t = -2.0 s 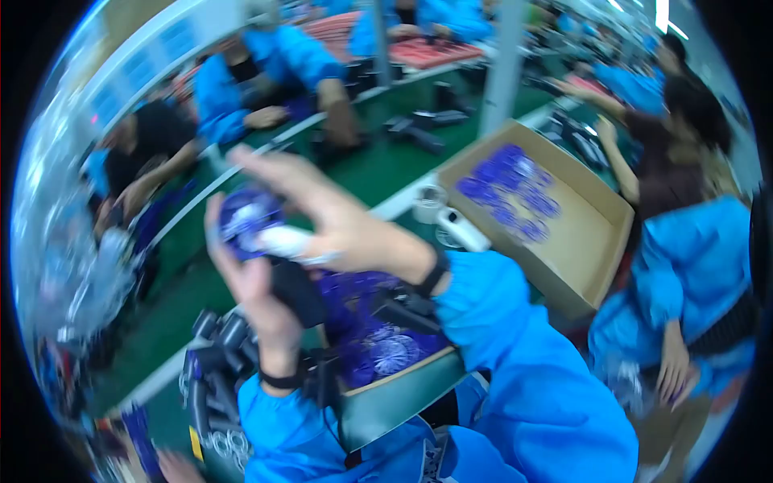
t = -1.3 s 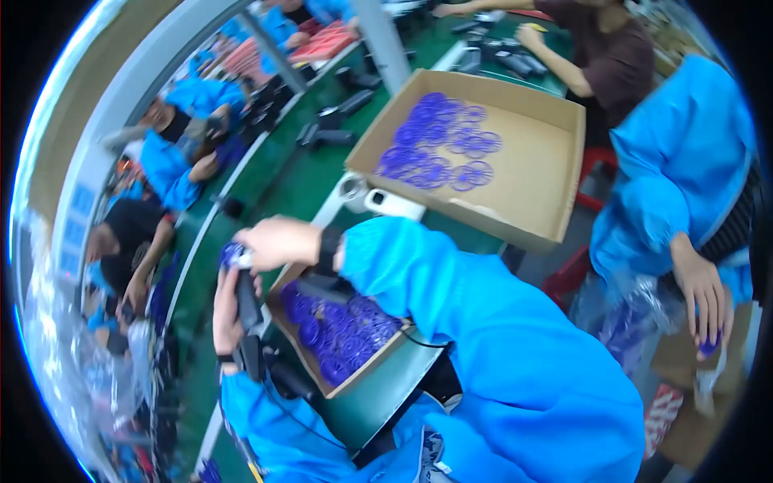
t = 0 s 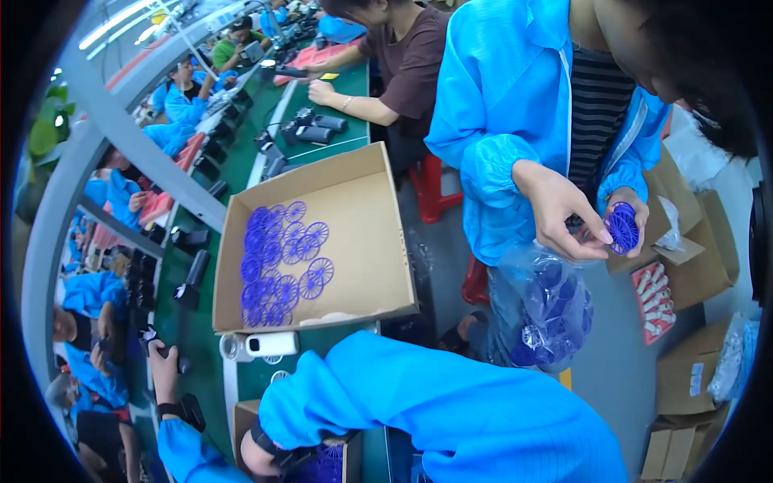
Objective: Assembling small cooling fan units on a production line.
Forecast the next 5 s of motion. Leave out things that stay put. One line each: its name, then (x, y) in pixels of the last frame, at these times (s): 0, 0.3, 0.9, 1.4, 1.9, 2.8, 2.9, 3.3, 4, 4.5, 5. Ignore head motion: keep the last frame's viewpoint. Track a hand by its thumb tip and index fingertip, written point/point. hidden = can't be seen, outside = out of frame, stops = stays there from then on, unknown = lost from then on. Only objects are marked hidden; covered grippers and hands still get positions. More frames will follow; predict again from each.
dark grey handheld fan: (157, 347) (143, 452) (191, 481) outside outside outside outside outside (225, 470) (177, 383) (177, 410)
dark grey handheld fan: hidden hidden hidden (186, 473) (186, 473) (186, 473) (186, 473) (186, 473) (186, 473) (186, 473) (189, 326)
purple round fan grille: hidden hidden (243, 468) (325, 465) (353, 471) (275, 466) (270, 462) (256, 466) (218, 452) (179, 373) hidden
left hand: (168, 348)/(164, 343) (141, 440)/(128, 432) outside/(172, 476) outside outside/(218, 474) (312, 459)/(228, 456) (312, 460)/(228, 459) (295, 470)/(219, 459) (241, 452)/(187, 434) (195, 391)/(192, 383) (205, 304)/(212, 302)
right hand: (283, 468)/(269, 468) (274, 460)/(265, 451) (271, 471)/(259, 465) (331, 474)/(315, 460) (380, 466)/(335, 465) (303, 470)/(268, 474) (300, 468)/(266, 470) (271, 469)/(238, 466) (214, 447)/(191, 431) (308, 429)/(295, 431) (314, 421)/(299, 419)

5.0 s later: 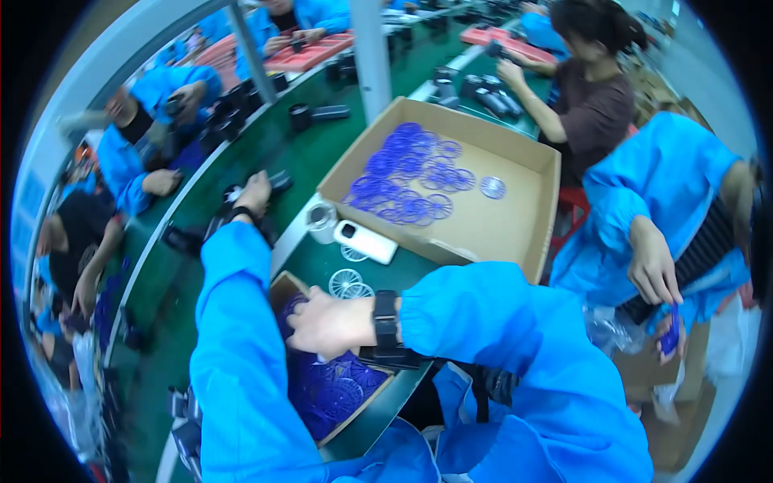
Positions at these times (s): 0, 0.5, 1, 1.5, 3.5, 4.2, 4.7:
dark grey handheld fan: (179, 265) (165, 315) (154, 415) (154, 415) (154, 415) hidden hidden
dark grey handheld fan: (273, 184) (189, 298) outside hidden (237, 438) (158, 422) (158, 422)
purple round fan grille: hidden (251, 319) (345, 271) (386, 268) (261, 261) (219, 270) (200, 275)
left hand: (261, 181)/(267, 184) (180, 250)/(161, 245) (313, 434)/(163, 360) (328, 439)/(182, 353) (267, 370)/(180, 319) (246, 242)/(243, 231) (242, 249)/(244, 249)
right hand: (324, 353)/(306, 342) (293, 350)/(275, 343) (346, 415)/(318, 381) (402, 429)/(336, 402) (268, 387)/(228, 335) (340, 381)/(336, 379) (266, 320)/(265, 319)

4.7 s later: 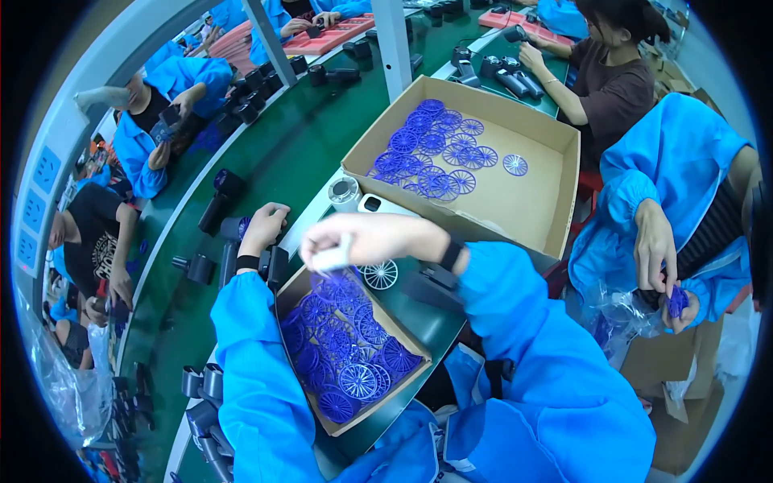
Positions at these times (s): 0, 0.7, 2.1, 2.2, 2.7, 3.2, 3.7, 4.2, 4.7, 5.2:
dark grey handheld fan: hidden hidden (282, 67) (251, 79) (226, 256) (233, 347) (263, 357) (324, 343) (321, 353) (332, 349)
purple round fan grille: (329, 278) (279, 265) (285, 249) (288, 243) (345, 188) (383, 346) (372, 338) (331, 357) (327, 351) (323, 334)
left hand: (282, 213)/(284, 214) (308, 87)/(304, 89) (265, 53)/(275, 58) (235, 66)/(253, 68) (222, 244)/(248, 236) (340, 369)/(311, 325) (354, 363)/(329, 338) (367, 377)/(372, 348) (375, 378)/(383, 351) (360, 377)/(379, 342)
right hand: (309, 271)/(307, 272) (285, 256)/(275, 258) (288, 248)/(279, 240) (291, 244)/(284, 233) (349, 184)/(335, 162) (395, 347)/(387, 302) (378, 343)/(354, 359) (355, 379)/(319, 374) (358, 376)/(324, 367) (342, 366)/(298, 330)

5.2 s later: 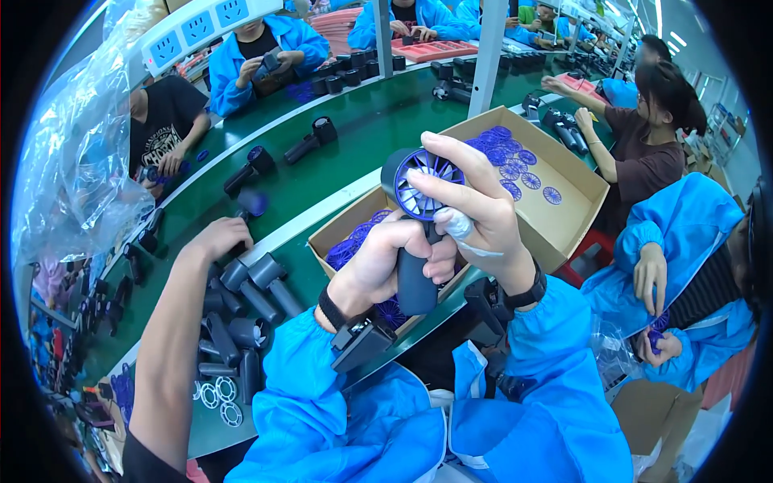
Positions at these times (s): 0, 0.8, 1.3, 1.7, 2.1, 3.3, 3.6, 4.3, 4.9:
dark grey handheld fan: (419, 211) (407, 176) (390, 170) (376, 181) (411, 193) (426, 198) (407, 199) (291, 161) (258, 188)
purple round fan grille: (429, 185) (427, 170) (459, 181) (453, 190) (460, 164) (433, 170) (415, 173) (292, 153) (258, 171)
left hand: (421, 253)/(446, 230) (422, 200)/(380, 126) (422, 196)/(343, 116) (424, 202)/(312, 131) (430, 201)/(388, 138) (438, 213)/(404, 133) (419, 198)/(397, 131) (313, 168)/(316, 141) (419, 107)/(419, 97)
right hand: (427, 218)/(413, 177) (428, 188)/(434, 146) (449, 191)/(462, 164) (437, 215)/(445, 185) (444, 205)/(449, 157) (435, 191)/(431, 133) (424, 182)/(411, 139) (405, 277)/(384, 268) (409, 310)/(402, 303)

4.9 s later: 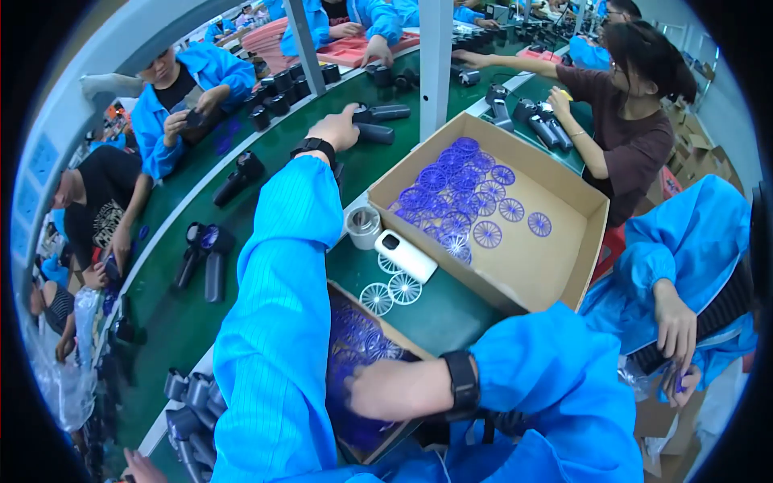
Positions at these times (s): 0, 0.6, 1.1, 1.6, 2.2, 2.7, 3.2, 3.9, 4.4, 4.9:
dark grey handheld fan: (368, 132) (311, 139) (229, 218) outside hidden outside outside outside outside (403, 464)
purple round fan grille: hidden hidden hidden (460, 382) (459, 426) (467, 433) (429, 435) (427, 429) (430, 430) (426, 420)
left hand: (355, 131)/(354, 116) (324, 157)/(311, 138) (249, 187)/(238, 170) (430, 417)/(295, 311) (420, 460)/(197, 448) (416, 446)/(243, 358) (447, 409)/(362, 334) (449, 406)/(372, 338) (448, 414)/(366, 338) (447, 414)/(379, 340)
right hand: (380, 407)/(371, 399) (381, 404)/(371, 396) (371, 367)/(357, 364) (449, 361)/(455, 360) (425, 429)/(437, 453) (441, 429)/(463, 452) (429, 439)/(425, 456) (428, 434)/(421, 452) (435, 434)/(424, 452) (432, 431)/(420, 440)

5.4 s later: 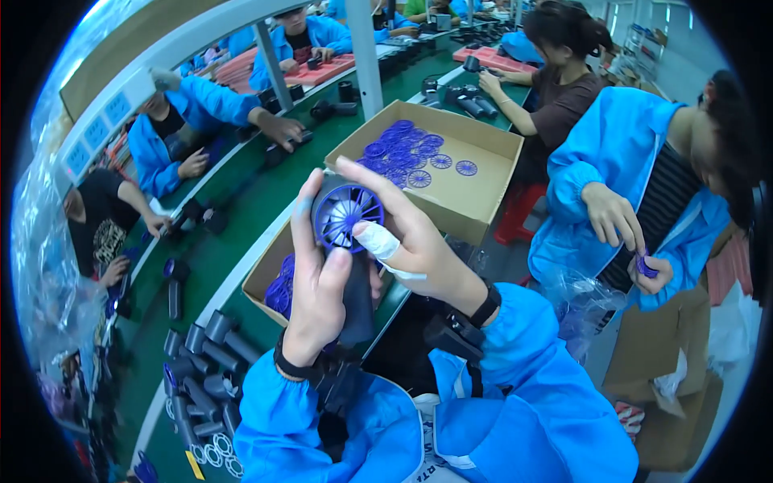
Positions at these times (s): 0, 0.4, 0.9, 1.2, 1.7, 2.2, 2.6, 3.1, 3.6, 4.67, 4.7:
dark grey handheld fan: (350, 242) (346, 250) (237, 213) (196, 238) stops
dark grey handheld fan: (331, 110) (331, 110) (331, 110) (331, 110) (315, 109) (260, 103) (237, 247) (253, 232) (606, 180) (363, 259) (359, 260)
purple round fan grille: (350, 219) (356, 254) hidden hidden hidden hidden hidden hidden hidden hidden hidden
purple round fan grille: hidden hidden hidden hidden hidden (321, 247) (365, 219) (371, 244) (350, 239) (384, 237) (380, 237)
left hand: (365, 248)/(327, 179) (358, 253)/(327, 185) (234, 213)/(239, 186) (300, 142)/(301, 137) (321, 127)/(317, 129) (235, 138)/(218, 134) (337, 233)/(237, 167) (340, 245)/(255, 166) (358, 249)/(298, 183) (387, 269)/(358, 207) (386, 269)/(357, 206)
right hand: (359, 230)/(345, 183) (361, 234)/(342, 193) (354, 308)/(335, 299) (344, 322)/(337, 315) (317, 327)/(318, 324) (319, 256)/(315, 242) (359, 228)/(359, 205) (382, 244)/(354, 227) (353, 265)/(350, 233) (383, 262)/(383, 228) (381, 262)/(380, 228)

